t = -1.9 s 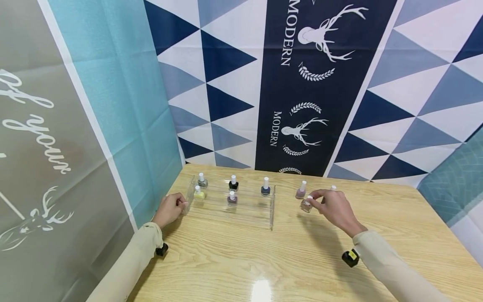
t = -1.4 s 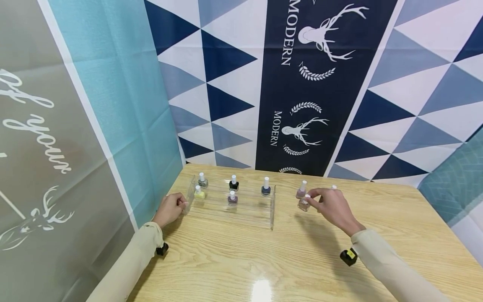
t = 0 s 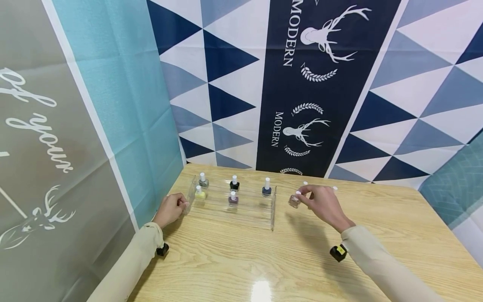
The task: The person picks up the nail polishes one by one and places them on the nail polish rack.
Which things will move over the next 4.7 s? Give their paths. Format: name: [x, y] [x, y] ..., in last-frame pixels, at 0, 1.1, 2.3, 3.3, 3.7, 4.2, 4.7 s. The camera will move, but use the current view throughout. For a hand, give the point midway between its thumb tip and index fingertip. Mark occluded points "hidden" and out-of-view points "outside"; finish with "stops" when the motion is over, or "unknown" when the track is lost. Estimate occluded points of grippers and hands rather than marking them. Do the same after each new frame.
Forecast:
dusty pink nail polish bottle: [295, 200] [286, 198] [277, 195] [268, 197] [266, 199] stops
right hand: [304, 196] [295, 193] [286, 190] [277, 194] [274, 195] stops

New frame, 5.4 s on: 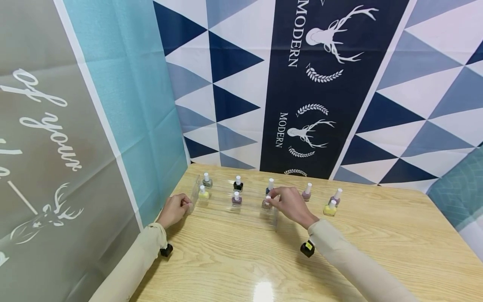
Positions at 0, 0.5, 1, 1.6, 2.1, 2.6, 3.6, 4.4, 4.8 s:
right hand: [275, 200] [275, 200] [276, 200] [279, 200] [300, 194] [318, 187] stops

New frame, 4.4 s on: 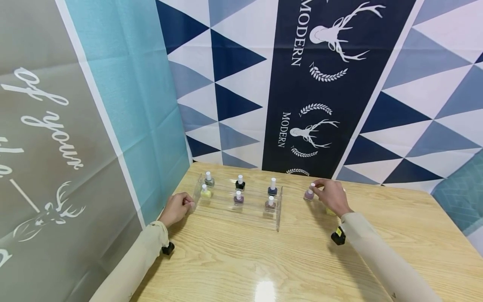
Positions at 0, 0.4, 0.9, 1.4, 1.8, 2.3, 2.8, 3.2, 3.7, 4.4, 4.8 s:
lilac nail polish bottle: [309, 193] [312, 193] [313, 195] [311, 198] [309, 200] [308, 202] [306, 205] [304, 206] [300, 206] [291, 205] [285, 203]
right hand: [320, 186] [322, 187] [324, 190] [322, 193] [321, 194] [320, 196] [317, 199] [315, 200] [312, 201] [302, 200] [296, 198]

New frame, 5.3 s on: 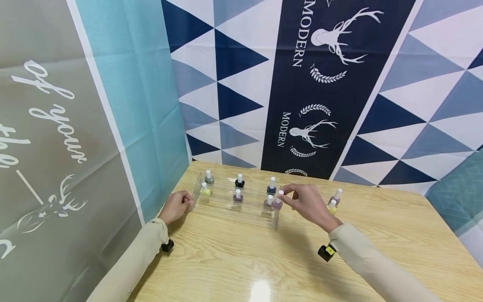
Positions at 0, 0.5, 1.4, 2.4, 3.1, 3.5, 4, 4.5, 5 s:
lilac nail polish bottle: [278, 201] [272, 201] [255, 201] [238, 200] [228, 201] [225, 202] [221, 200] [215, 200] [208, 201]
right hand: [287, 196] [282, 196] [264, 196] [246, 195] [236, 196] [233, 196] [228, 195] [222, 195] [214, 196]

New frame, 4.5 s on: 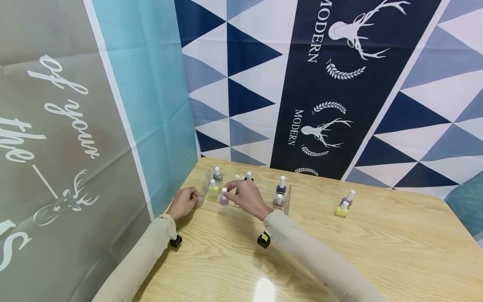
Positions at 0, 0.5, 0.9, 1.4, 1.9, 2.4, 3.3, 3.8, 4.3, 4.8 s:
lilac nail polish bottle: [224, 198] [217, 199] [215, 198] [215, 198] [213, 199] stops
right hand: [231, 193] [223, 194] [222, 193] [221, 193] [218, 194] [216, 194] [223, 191] [245, 183] [272, 182] [300, 182]

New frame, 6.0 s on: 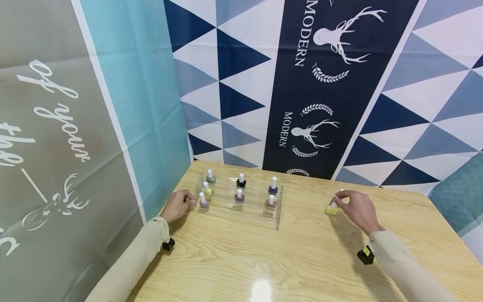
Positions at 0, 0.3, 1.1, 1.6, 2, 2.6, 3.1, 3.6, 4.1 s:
right hand: [343, 198] [340, 200] [341, 203] [341, 204] [342, 204] [340, 203] [338, 204] [335, 203] [333, 203]

